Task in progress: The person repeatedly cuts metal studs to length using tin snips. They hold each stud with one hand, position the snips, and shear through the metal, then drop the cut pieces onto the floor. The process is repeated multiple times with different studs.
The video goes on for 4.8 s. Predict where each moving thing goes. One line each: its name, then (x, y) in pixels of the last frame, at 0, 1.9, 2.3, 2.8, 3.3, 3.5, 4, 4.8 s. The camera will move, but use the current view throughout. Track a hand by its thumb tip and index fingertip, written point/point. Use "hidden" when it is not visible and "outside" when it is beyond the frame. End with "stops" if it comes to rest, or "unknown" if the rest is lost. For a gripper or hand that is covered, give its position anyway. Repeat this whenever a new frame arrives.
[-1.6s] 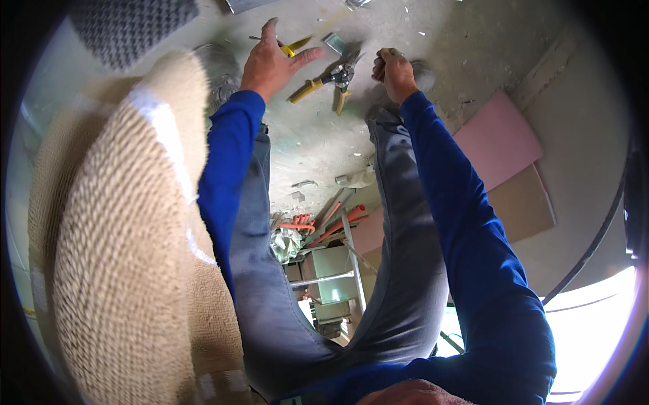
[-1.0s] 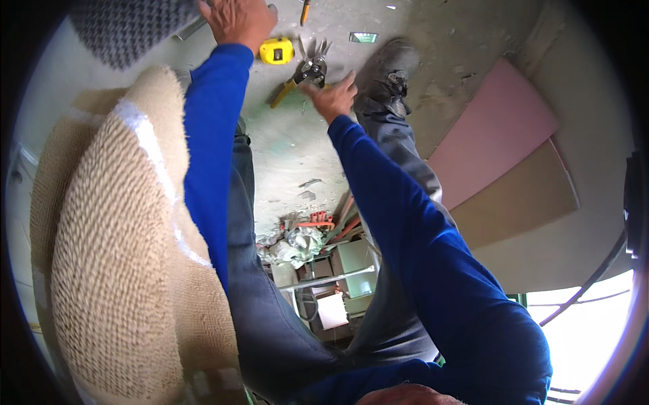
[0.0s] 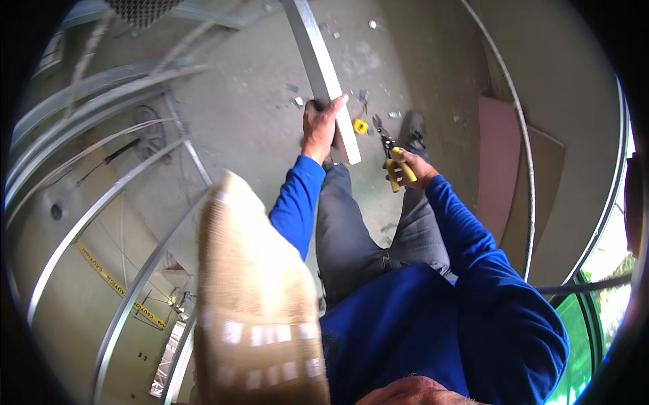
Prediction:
metal stud channel: (320, 73) (372, 79) (368, 98) (362, 75) (367, 73) (370, 73) (371, 69) (391, 88)
yellow-handled tin snips: (392, 155) (363, 226) (357, 222) (357, 218) (352, 222) (349, 228) (357, 220) (348, 256)
left hand: (336, 98)/(325, 101) (203, 217)/(292, 105) (240, 232)/(316, 149) (283, 197)/(322, 140) (289, 187)/(323, 143) (293, 169)/(331, 149) (289, 186)/(324, 122) (306, 235)/(325, 138)
right hand: (389, 158)/(382, 158) (394, 225)/(355, 187) (391, 221)/(350, 183) (388, 220)/(349, 179) (388, 222)/(347, 182) (382, 228)/(342, 189) (384, 220)/(371, 197) (365, 255)/(342, 218)

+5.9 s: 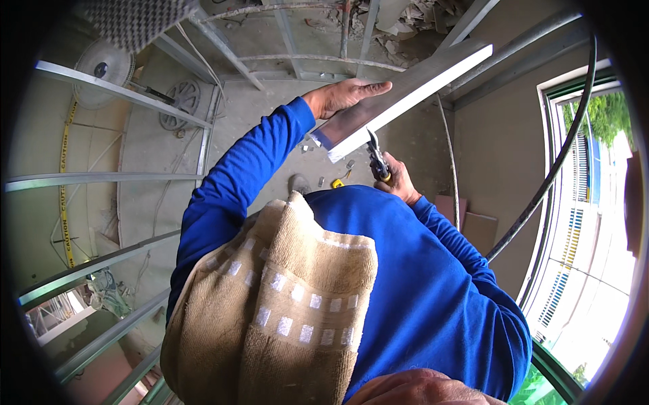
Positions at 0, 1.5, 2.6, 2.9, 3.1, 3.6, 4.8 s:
metal stud channel: (404, 96) (363, 73) (327, 139) (330, 132) (329, 133) (329, 134) (323, 127)
yellow-handled tin snips: (377, 159) (420, 133) (403, 162) (391, 158) (387, 155) stops
left hand: (392, 87)/(388, 98) (388, 67)/(383, 64) (353, 149)/(345, 102) (352, 145)/(347, 98) (348, 145)/(347, 100) (348, 148)/(351, 104) (347, 145)/(356, 102)
right hand: (380, 180)/(375, 168) (404, 164)/(420, 134) (405, 193)/(403, 150) (393, 187)/(391, 145) (390, 185)/(388, 143) (388, 184)/(385, 141) (387, 183)/(385, 164)

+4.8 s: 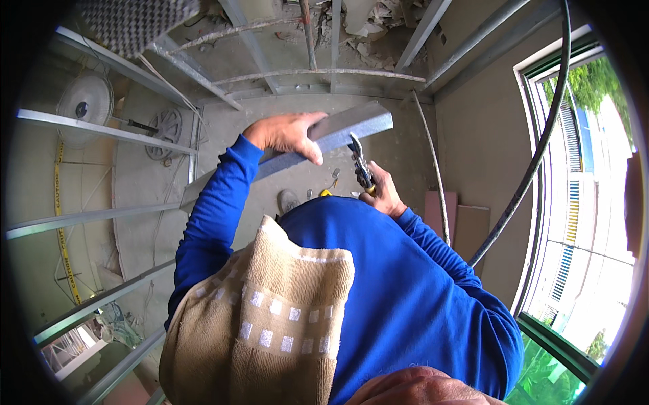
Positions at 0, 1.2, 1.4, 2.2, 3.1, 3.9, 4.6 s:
metal stud channel: (292, 150) (302, 152) (305, 152) (323, 177) (299, 190) (262, 181) (264, 177)
yellow-handled tin snips: (361, 167) (358, 167) (352, 169) (403, 193) (391, 173) (386, 168) (388, 178)
left hand: (317, 165)/(323, 118) (315, 168)/(323, 126) (311, 168)/(320, 129) (327, 165)/(313, 166) (328, 170)/(308, 170) (312, 173)/(284, 165) (308, 172)/(278, 161)
right hand: (365, 194)/(361, 176) (363, 196)/(368, 185) (358, 196)/(360, 174) (413, 219)/(412, 195) (412, 195)/(406, 180) (415, 185)/(385, 162) (419, 198)/(381, 170)

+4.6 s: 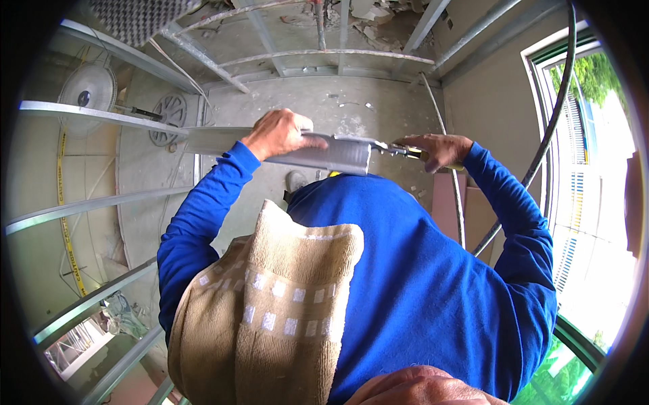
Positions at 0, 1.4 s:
left hand: (324, 143)/(293, 133) (319, 130)/(285, 122)

